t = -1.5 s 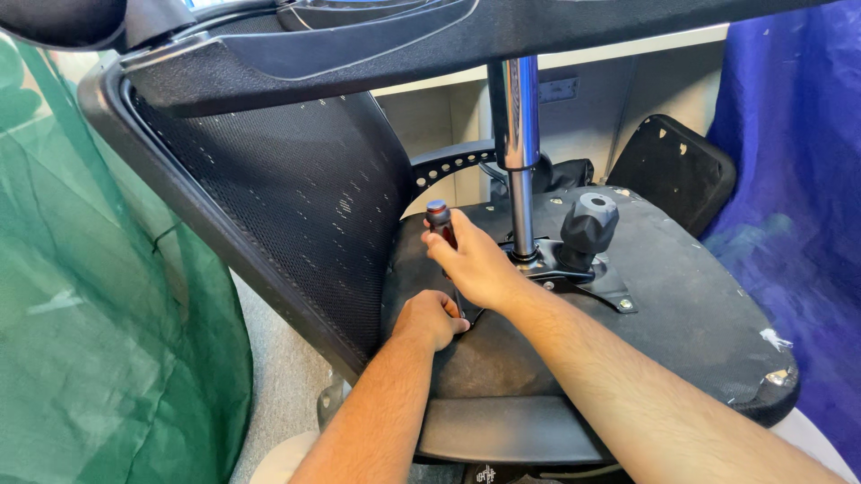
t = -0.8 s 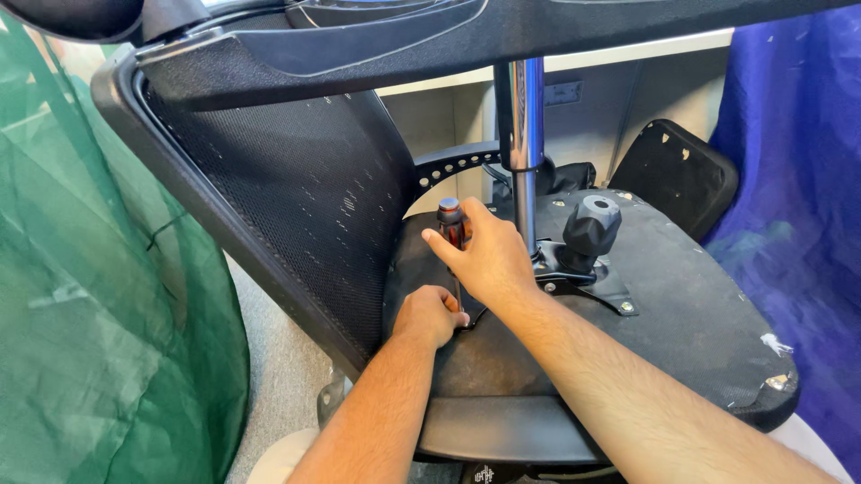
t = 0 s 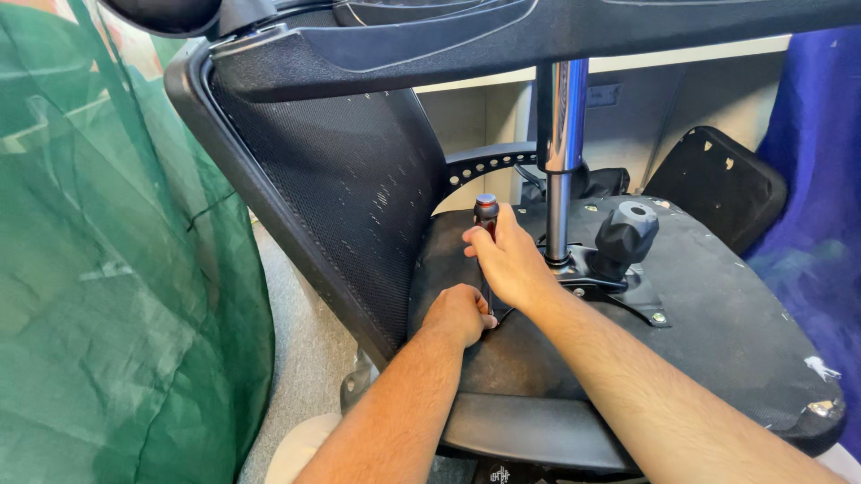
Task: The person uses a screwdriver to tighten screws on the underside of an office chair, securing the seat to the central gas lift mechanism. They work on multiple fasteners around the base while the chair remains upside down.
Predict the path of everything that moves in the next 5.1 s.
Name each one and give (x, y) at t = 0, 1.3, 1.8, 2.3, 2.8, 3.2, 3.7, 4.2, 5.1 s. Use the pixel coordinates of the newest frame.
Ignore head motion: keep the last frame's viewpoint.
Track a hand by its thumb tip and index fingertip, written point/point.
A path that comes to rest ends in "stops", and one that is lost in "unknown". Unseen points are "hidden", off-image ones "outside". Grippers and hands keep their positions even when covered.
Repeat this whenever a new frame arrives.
red and black screwdriver: (487, 237) (491, 233) (499, 237) (504, 235) (503, 234) (503, 235) (504, 234) stops
left hand: (493, 326)/(482, 323) (494, 324)/(493, 315) (494, 327)/(496, 318) (497, 326)/(497, 316) (495, 327)/(497, 316) (495, 326)/(498, 315) (496, 325)/(497, 315) (496, 325)/(497, 315) (497, 328)/(487, 317)
right hand: (474, 225)/(478, 220) (469, 225)/(482, 216) (474, 229)/(488, 221) (479, 221)/(490, 216) (479, 221)/(491, 214) (474, 223)/(485, 214) (478, 224)/(493, 222) (483, 222)/(503, 216) (491, 216)/(498, 213)

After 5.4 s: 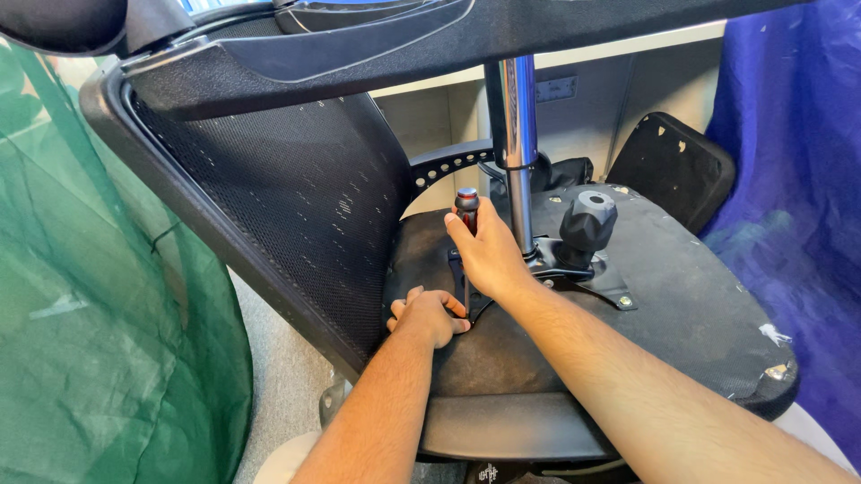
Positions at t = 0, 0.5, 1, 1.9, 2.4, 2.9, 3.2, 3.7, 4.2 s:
red and black screwdriver: (467, 231) (467, 235) (459, 236) (465, 239) (462, 238) (464, 239) (449, 235) (456, 234) (458, 235)
right hand: (450, 220)/(458, 215) (434, 224)/(452, 221) (429, 227)/(445, 217) (435, 228)/(450, 216) (438, 232)/(452, 223) (435, 235)/(451, 229) (429, 231)/(429, 224) (436, 231)/(447, 211) (433, 230)/(446, 220)

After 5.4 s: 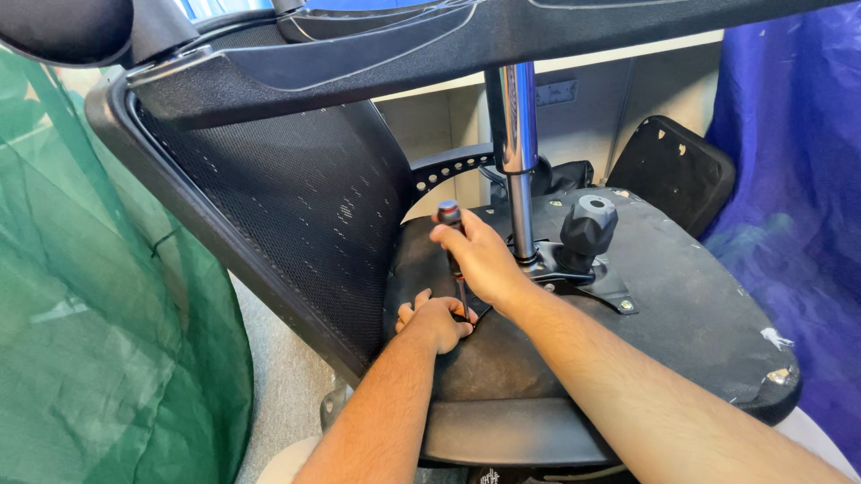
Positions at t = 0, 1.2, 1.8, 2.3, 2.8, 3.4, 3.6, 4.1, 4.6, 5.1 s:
right hand: (433, 229)/(434, 221) (446, 227)/(454, 220) (431, 237)/(438, 232) (439, 232)/(437, 216) (444, 226)/(457, 217) (451, 229)/(446, 225) (436, 235)/(452, 225) (444, 228)/(447, 228) (437, 235)/(451, 224) (444, 230)/(453, 229)

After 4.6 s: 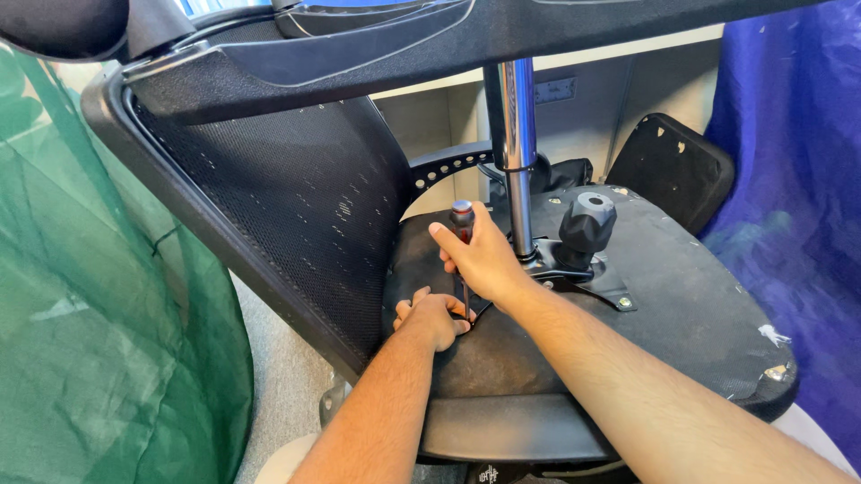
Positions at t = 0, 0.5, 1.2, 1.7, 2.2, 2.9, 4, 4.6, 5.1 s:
red and black screwdriver: (464, 238) (464, 237) (448, 249) (453, 244) (450, 246) (473, 238) (463, 248) stops
right hand: (434, 232)/(449, 221) (442, 227)/(451, 226) (440, 235)/(427, 221) (438, 232)/(438, 232) (438, 234)/(426, 222) (449, 226)/(461, 222) (460, 224)/(448, 220) (459, 227)/(446, 224) (454, 225)/(438, 217)

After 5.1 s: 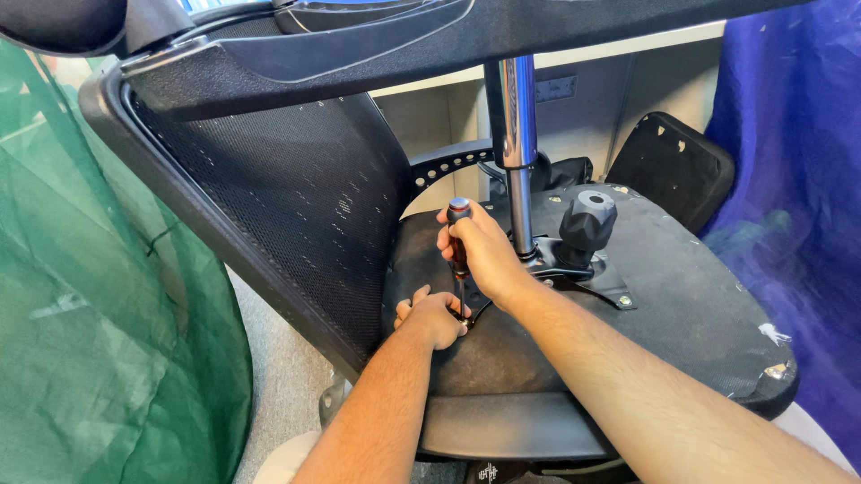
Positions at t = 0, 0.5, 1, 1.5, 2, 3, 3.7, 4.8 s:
red and black screwdriver: (459, 246) (463, 245) (458, 245) (452, 247) (463, 238) (442, 241) (452, 237) (462, 237)
right hand: (454, 225)/(439, 217) (454, 222)/(447, 218) (441, 223)/(442, 222) (437, 227)/(431, 216) (437, 230)/(453, 215) (420, 247)/(450, 241) (430, 235)/(449, 226) (448, 218)/(447, 216)

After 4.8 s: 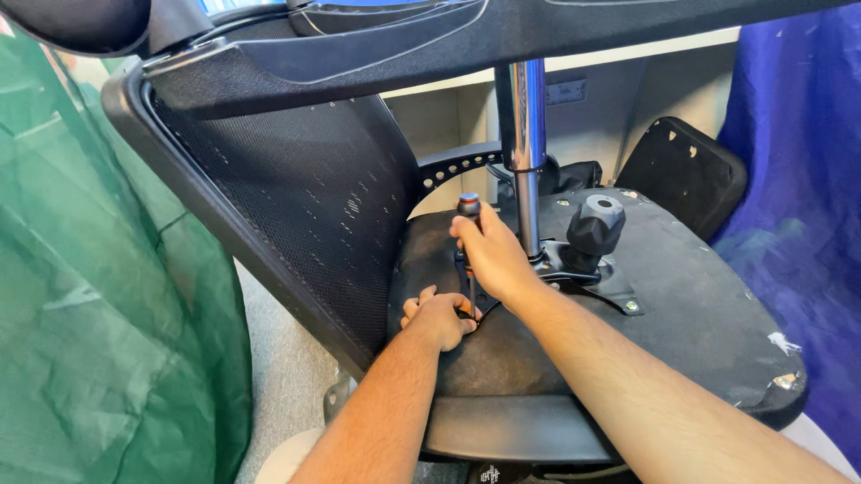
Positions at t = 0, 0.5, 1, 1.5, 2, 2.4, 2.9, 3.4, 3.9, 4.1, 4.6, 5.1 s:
right hand: (456, 219)/(455, 217) (447, 227)/(449, 222) (443, 229)/(448, 219) (441, 223)/(457, 213) (443, 230)/(462, 216) (442, 231)/(451, 221) (441, 228)/(451, 216) (444, 227)/(456, 220) (446, 227)/(460, 220) (446, 219)/(446, 221) (437, 225)/(441, 214) (432, 231)/(444, 220)

